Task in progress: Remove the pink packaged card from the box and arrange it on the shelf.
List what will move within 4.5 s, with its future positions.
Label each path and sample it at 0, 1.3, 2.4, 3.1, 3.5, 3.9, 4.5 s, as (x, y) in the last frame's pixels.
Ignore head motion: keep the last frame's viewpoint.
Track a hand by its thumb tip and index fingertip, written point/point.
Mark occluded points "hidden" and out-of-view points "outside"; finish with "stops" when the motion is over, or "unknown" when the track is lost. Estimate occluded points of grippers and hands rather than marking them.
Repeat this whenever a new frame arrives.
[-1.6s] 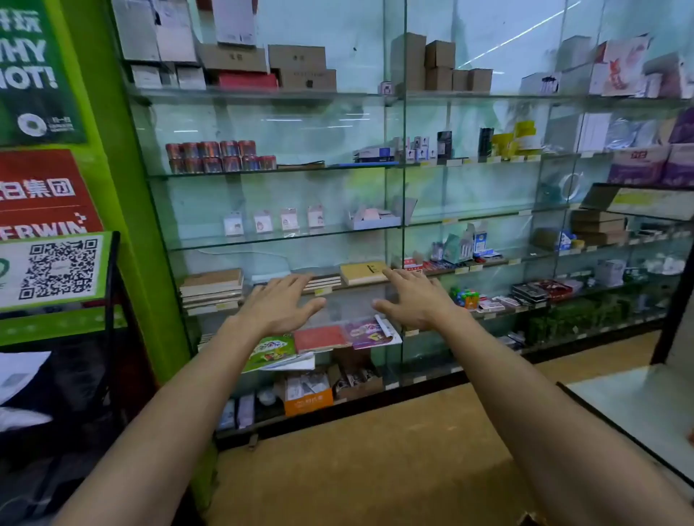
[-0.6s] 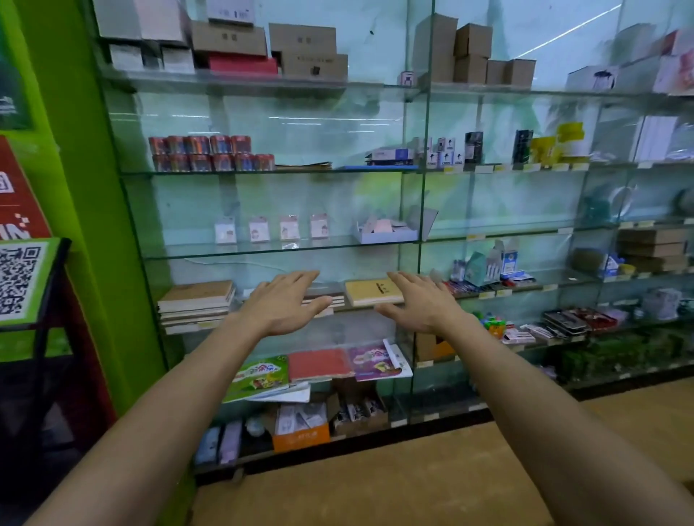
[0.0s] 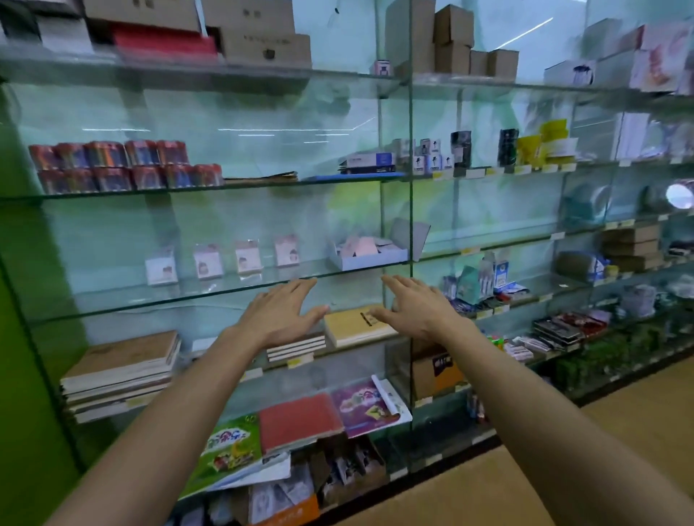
pink packaged card: hidden (340, 240) (302, 222) (278, 230) (275, 228) (277, 226) (283, 240)
left hand: (326, 305)/(313, 276) (314, 262)/(308, 251) (295, 236)/(298, 241) (275, 227)/(276, 225) (268, 225)/(276, 226) (267, 229)/(271, 233) (278, 250)/(275, 246)
right hand: (371, 307)/(384, 271) (338, 252)/(344, 243) (322, 227)/(321, 231) (290, 238)/(287, 251) (290, 241)/(291, 242) (291, 241)/(291, 242) (294, 253)/(298, 252)

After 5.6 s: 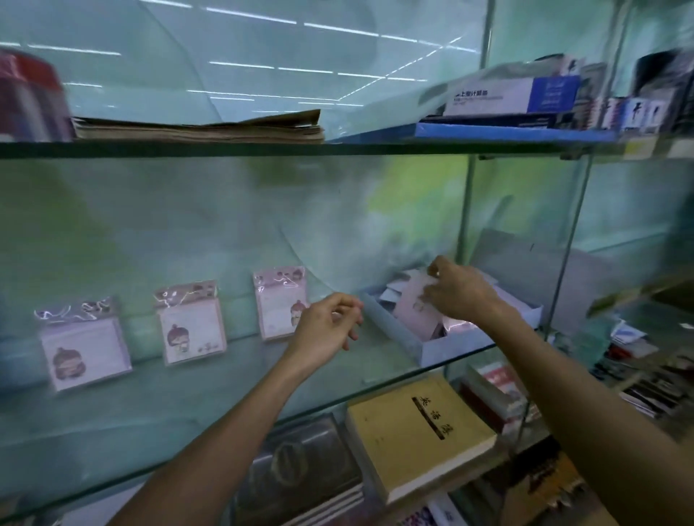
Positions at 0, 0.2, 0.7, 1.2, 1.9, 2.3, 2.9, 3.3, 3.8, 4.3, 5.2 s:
pink packaged card: (419, 305) (421, 297) (319, 284) (214, 294) (279, 297) (285, 301) stops
pink packaged card: (458, 324) (458, 324) (458, 324) (458, 324) (458, 324) (458, 324) (458, 324) (458, 324) (476, 308) (443, 258) (282, 308)
left hand: (354, 310)/(361, 309) (366, 305)/(369, 300) (317, 300)/(317, 286) (216, 313)/(228, 313) (260, 330)/(265, 327) (251, 336)/(253, 341) (276, 333)/(280, 340) (371, 320)/(371, 328) (379, 315)/(383, 321) (384, 297)/(384, 295) (252, 273)/(256, 276)
right hand: (428, 289)/(435, 276) (432, 267)/(423, 255) (331, 249)/(325, 255) (284, 251)/(283, 268) (308, 259)/(303, 264) (305, 266)/(299, 270) (325, 265)/(321, 263) (415, 304)/(436, 275) (445, 275)/(441, 259) (459, 238)/(445, 219) (302, 311)/(297, 307)

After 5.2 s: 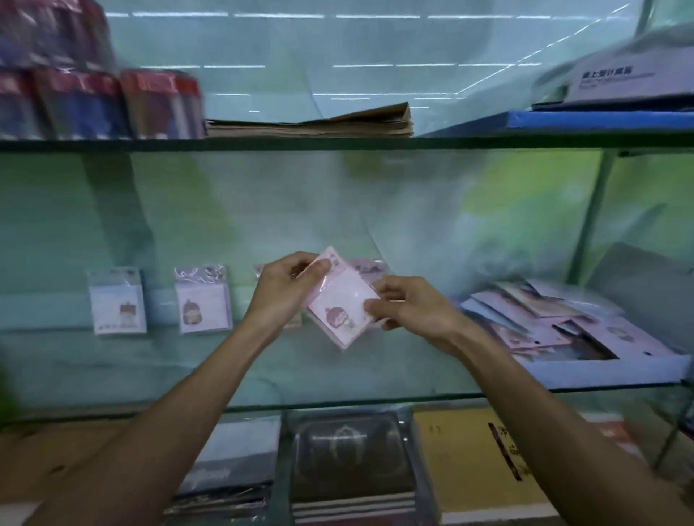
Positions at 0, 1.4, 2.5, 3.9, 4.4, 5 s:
pink packaged card: (342, 297) (266, 302) (277, 300) hidden hidden hidden
pink packaged card: (534, 299) (534, 299) (503, 267) (274, 294) (273, 301) (271, 303)
left hand: (326, 262)/(329, 265) (279, 265)/(286, 263) (457, 297)/(462, 298) (238, 287)/(239, 289) (227, 301)/(227, 308) (329, 297)/(332, 303)
right hand: (367, 305)/(364, 300) (343, 324)/(340, 323) (551, 263)/(549, 281) (281, 259)/(277, 262) (276, 271)/(273, 269) (374, 277)/(369, 277)

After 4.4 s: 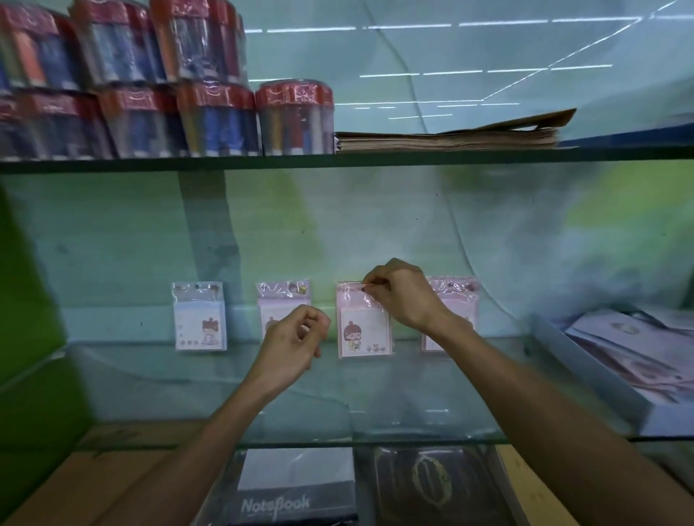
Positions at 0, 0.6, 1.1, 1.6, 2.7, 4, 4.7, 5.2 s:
lilac-pink packaged card: (631, 335) (631, 335) (624, 332) (648, 293) (397, 322) (282, 316) stops
pale blue packaged card: hidden hidden hidden (626, 341) (626, 341) (626, 341) (616, 337) (609, 334)
left hand: (326, 320)/(327, 328) (437, 319)/(441, 326) (577, 346)/(583, 353) (558, 308)/(559, 308) (381, 282)/(384, 293) (269, 324)/(273, 342) (497, 325)/(500, 333) (557, 333)/(564, 337)
right hand: (371, 288)/(366, 286) (490, 299)/(484, 298) (629, 364)/(628, 331) outside/(673, 305) (431, 278)/(424, 275) (310, 278)/(308, 271) (566, 319)/(563, 309) (623, 327)/(623, 328)

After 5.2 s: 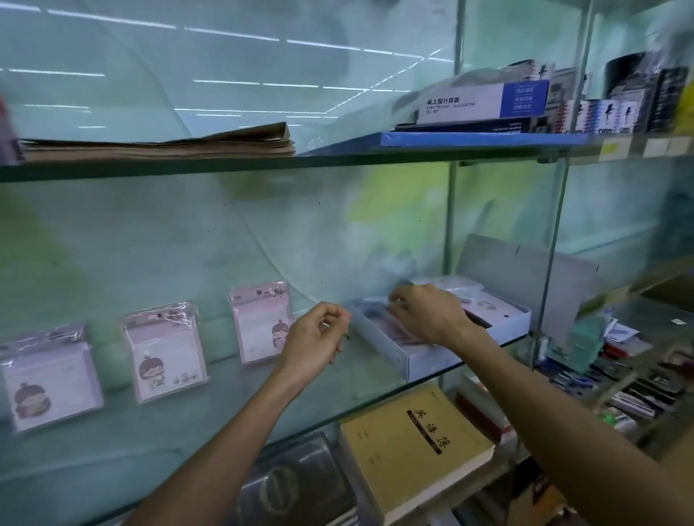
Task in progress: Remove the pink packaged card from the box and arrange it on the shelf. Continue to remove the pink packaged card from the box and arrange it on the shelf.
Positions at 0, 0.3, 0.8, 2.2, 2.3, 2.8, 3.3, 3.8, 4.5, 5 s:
pale blue packaged card: (388, 307) (365, 266) (261, 321) outside outside outside outside stops
pink packaged card: hidden hidden (415, 314) (415, 314) (415, 314) (415, 314) (415, 314) (415, 314) (404, 303) (333, 295)
left hand: (344, 317)/(349, 319) (309, 317)/(315, 318) (221, 306)/(230, 316) outside outside outside outside (192, 350)/(195, 358) (348, 329)/(351, 333) (285, 295)/(324, 325)
right hand: (392, 300)/(395, 300) (391, 252)/(381, 257) (284, 301)/(273, 311) outside outside outside (17, 427)/(20, 440) (252, 338)/(252, 350) (402, 307)/(413, 311) (353, 286)/(340, 280)

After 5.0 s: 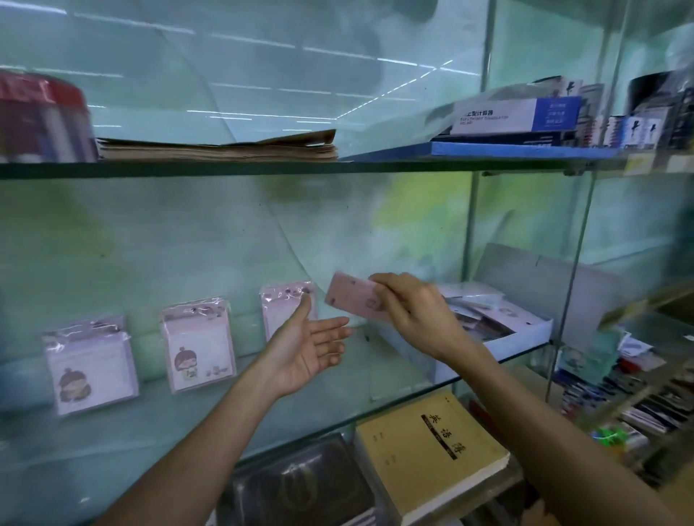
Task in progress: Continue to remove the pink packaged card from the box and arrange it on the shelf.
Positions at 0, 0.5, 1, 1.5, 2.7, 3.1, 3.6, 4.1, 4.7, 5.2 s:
pink packaged card: (359, 296) (282, 303) (279, 321) (287, 323) (292, 328) stops
pink packaged card: hidden hidden hidden (433, 329) (428, 325) (429, 296) (386, 289) (313, 296) (224, 350) (171, 356)
left hand: (315, 293)/(351, 325) (271, 322)/(272, 313) (272, 350)/(268, 340) (253, 356)/(258, 352) (387, 316)/(394, 316) (384, 314)/(388, 312) (361, 297)/(368, 299) (288, 265)/(296, 272) (210, 309)/(214, 329) (122, 339)/(124, 339)
right hand: (383, 287)/(370, 281) (347, 289)/(342, 275) (302, 285)/(295, 287) (293, 290)/(288, 289) (427, 335)/(416, 319) (437, 290)/(442, 305) (424, 283)/(411, 287) (345, 332)/(340, 341) (251, 292)/(245, 286) (186, 312)/(181, 315)

